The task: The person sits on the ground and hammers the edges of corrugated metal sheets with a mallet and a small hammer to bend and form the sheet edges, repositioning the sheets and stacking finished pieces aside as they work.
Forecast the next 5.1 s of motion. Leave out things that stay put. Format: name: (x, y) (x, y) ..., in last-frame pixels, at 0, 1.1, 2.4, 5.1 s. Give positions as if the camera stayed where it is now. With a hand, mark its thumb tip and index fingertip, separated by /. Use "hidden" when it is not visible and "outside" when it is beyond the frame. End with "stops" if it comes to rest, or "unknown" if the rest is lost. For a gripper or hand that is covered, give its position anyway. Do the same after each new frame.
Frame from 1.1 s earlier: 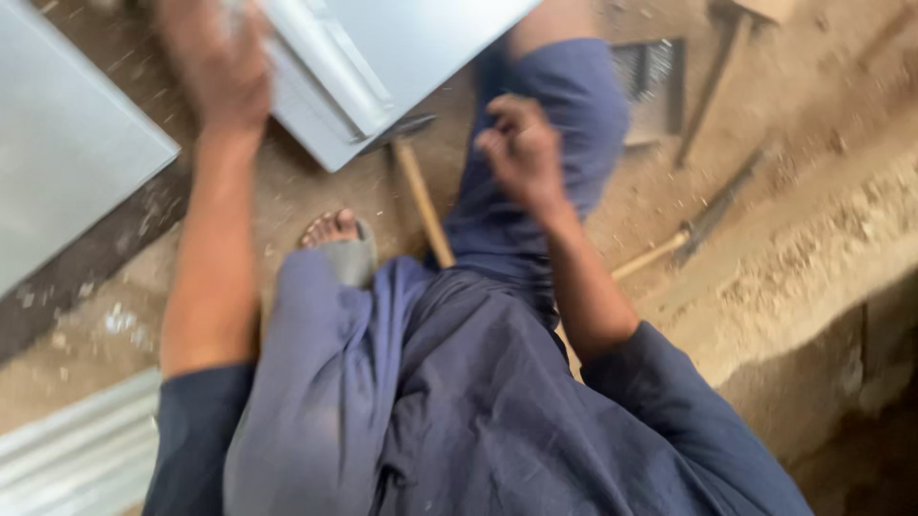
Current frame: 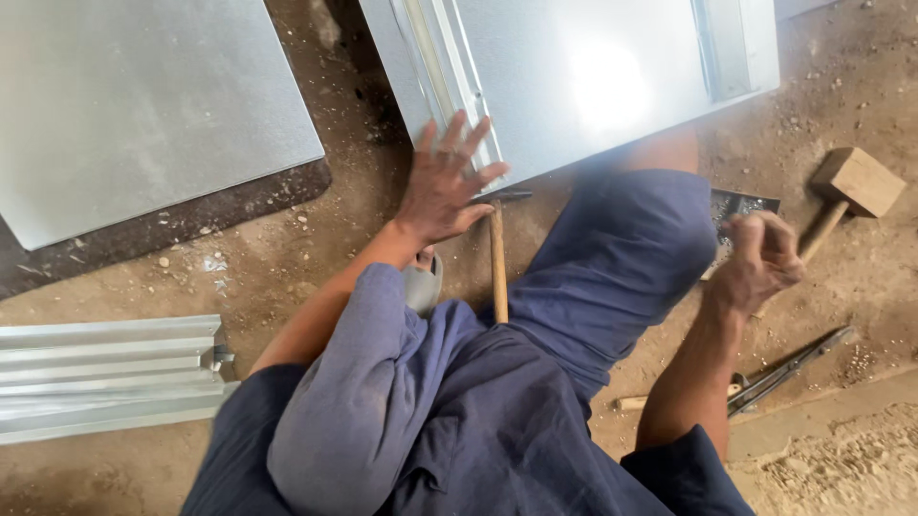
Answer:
small hammer with wooden handle: (498, 251) (498, 251) (496, 54) (519, 43)
left hand: (490, 204)/(499, 163) (476, 163)/(514, 168) (493, 199)/(506, 191) unknown
right hand: (742, 216)/(735, 221) (509, 175)/(535, 152) (512, 93)/(515, 123) (538, 69)/(514, 130)

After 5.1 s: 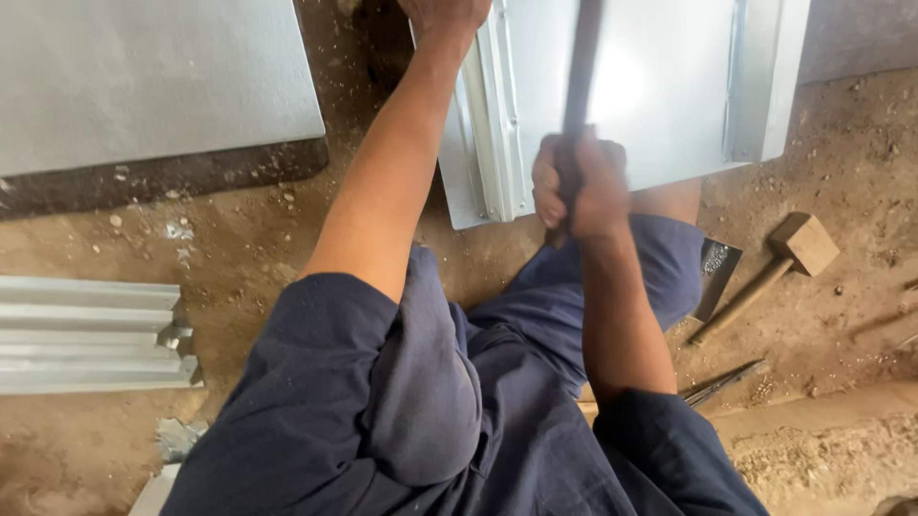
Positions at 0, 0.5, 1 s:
small hammer with wooden handle: (579, 89) (554, 65) (543, 91)
right hand: (589, 116)/(549, 168) (558, 108)/(548, 133) (545, 134)/(538, 141)

